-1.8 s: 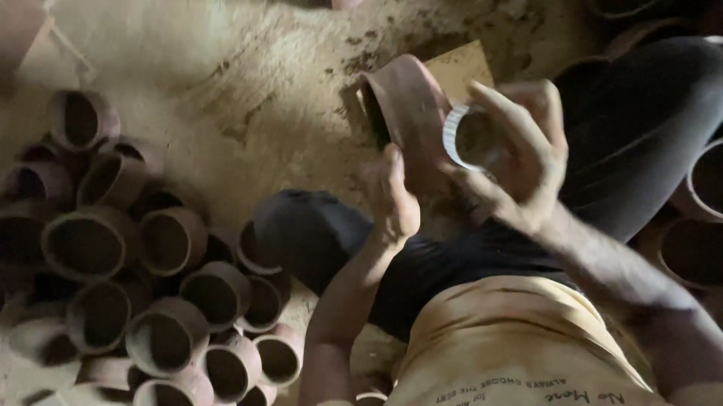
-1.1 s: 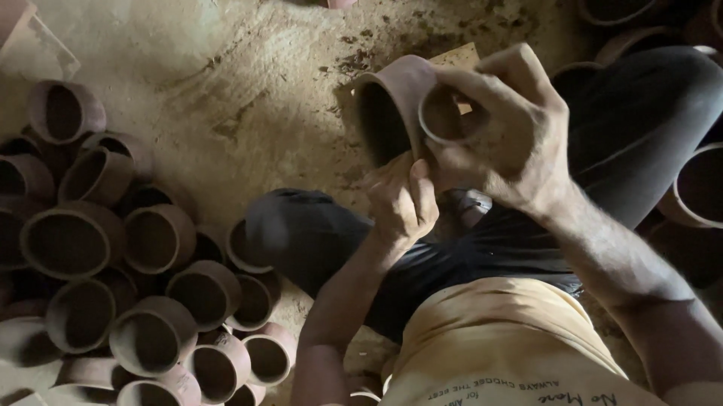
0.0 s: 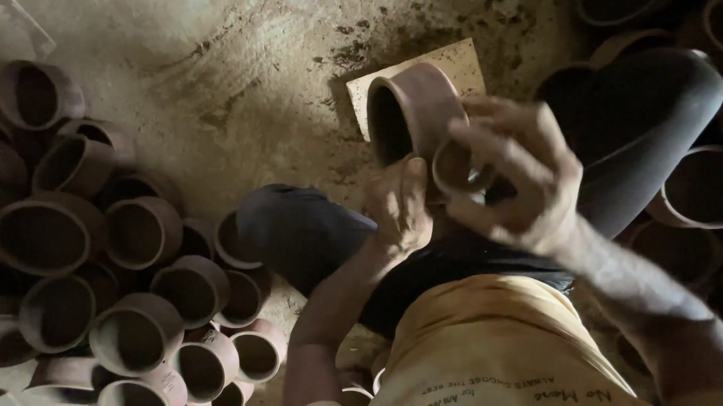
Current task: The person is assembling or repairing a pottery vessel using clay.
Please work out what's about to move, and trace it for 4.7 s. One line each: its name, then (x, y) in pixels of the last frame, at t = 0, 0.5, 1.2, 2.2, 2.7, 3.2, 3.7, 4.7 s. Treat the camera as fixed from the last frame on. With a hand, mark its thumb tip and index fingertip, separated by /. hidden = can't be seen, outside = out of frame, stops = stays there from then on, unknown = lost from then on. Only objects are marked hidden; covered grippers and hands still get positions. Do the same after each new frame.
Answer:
reddish clay bowl: (418, 122) (415, 130) (440, 142) (456, 139) (446, 136) (440, 147) (429, 137) (404, 136)
metal ring scraper: (463, 169) (456, 105) (480, 232) (484, 129) (486, 88) (496, 74) (499, 106) (506, 175)
left hand: (413, 170)/(422, 173) (418, 176)/(425, 170) (431, 173)/(428, 144) (469, 210)/(475, 195) (478, 194)/(486, 184) (425, 169)/(438, 170) (460, 191)/(466, 182) (348, 139)/(359, 113)
right hand: (431, 196)/(453, 133) (460, 137)/(473, 55) (454, 232)/(474, 203) (501, 108)/(489, 87) (480, 98)/(482, 73) (497, 82)/(499, 49) (467, 98)/(434, 108) (496, 191)/(501, 154)

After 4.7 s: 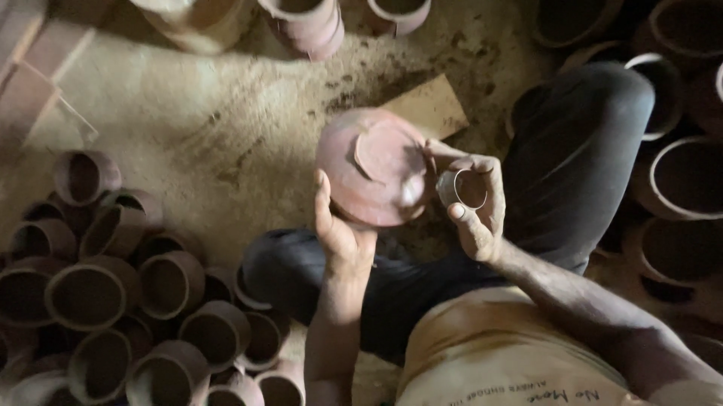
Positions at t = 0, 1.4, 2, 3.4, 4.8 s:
reddish clay bowl: (373, 167) (380, 175) (401, 170) (407, 171) (416, 194)
metal ring scraper: (463, 189) (435, 201) (444, 230) (456, 230) (463, 160)
left hand: (319, 176)/(333, 152) (396, 218)/(389, 200) (388, 212)/(364, 191) (358, 205)/(380, 171) (449, 251)/(438, 238)
right hand: (454, 205)/(457, 172) (413, 234)/(432, 174) (423, 257)/(446, 202) (434, 253)/(461, 199) (484, 150)/(459, 149)

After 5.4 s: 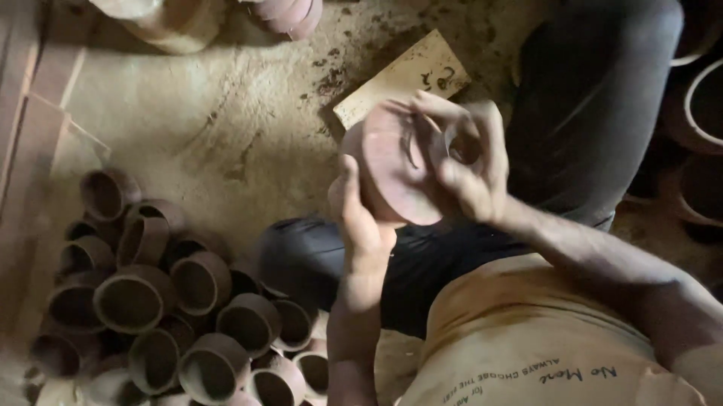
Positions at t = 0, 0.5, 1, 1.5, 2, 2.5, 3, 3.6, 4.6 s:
reddish clay bowl: (391, 165) (386, 156) (382, 165) (382, 155) (388, 159) (388, 154) (431, 168) (373, 148) (373, 154)
metal ring scraper: (456, 148) (435, 195) (443, 173) (455, 201) (436, 215) (486, 155) (477, 122) (469, 92) (464, 117)
left hand: (346, 158)/(371, 136) (344, 191)/(365, 152) (407, 217)/(360, 158) (399, 201)/(360, 199) (393, 210)/(392, 180) (361, 204)/(367, 182) (458, 236)/(445, 204) (353, 171)/(342, 141) (382, 173)/(371, 142)
right hand: (442, 138)/(443, 114) (410, 222)/(437, 168) (431, 193)/(441, 149) (446, 191)/(456, 147) (410, 238)/(446, 184) (473, 171)/(486, 135) (447, 108)/(422, 102) (444, 107)/(457, 74) (448, 129)/(447, 100)

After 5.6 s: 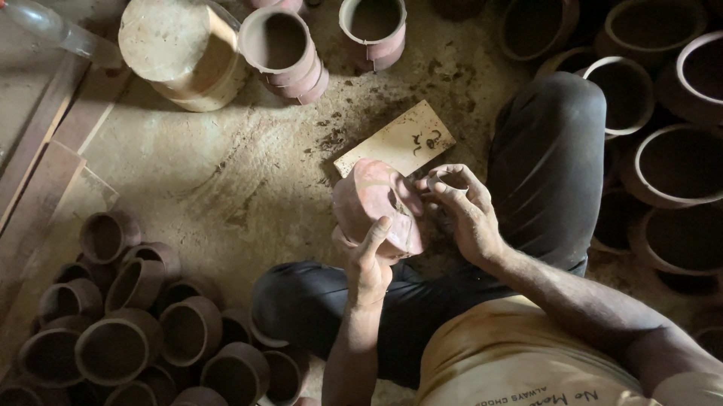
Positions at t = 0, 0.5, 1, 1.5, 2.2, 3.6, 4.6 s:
metal ring scraper: (448, 184) (449, 186) (449, 185) (447, 186) (449, 188) (428, 252) (420, 217)
left hand: (388, 221)/(377, 184) (387, 219)/(379, 184) (381, 219)/(377, 185) (382, 218)/(375, 187) (381, 216)/(368, 185) (343, 235)/(353, 192) (399, 257)/(384, 226)
right hand: (443, 185)/(435, 176) (441, 187)/(435, 178) (442, 189)/(435, 178) (440, 188)/(433, 179) (440, 190)/(435, 180) (407, 275)/(423, 227) (411, 241)/(415, 198)

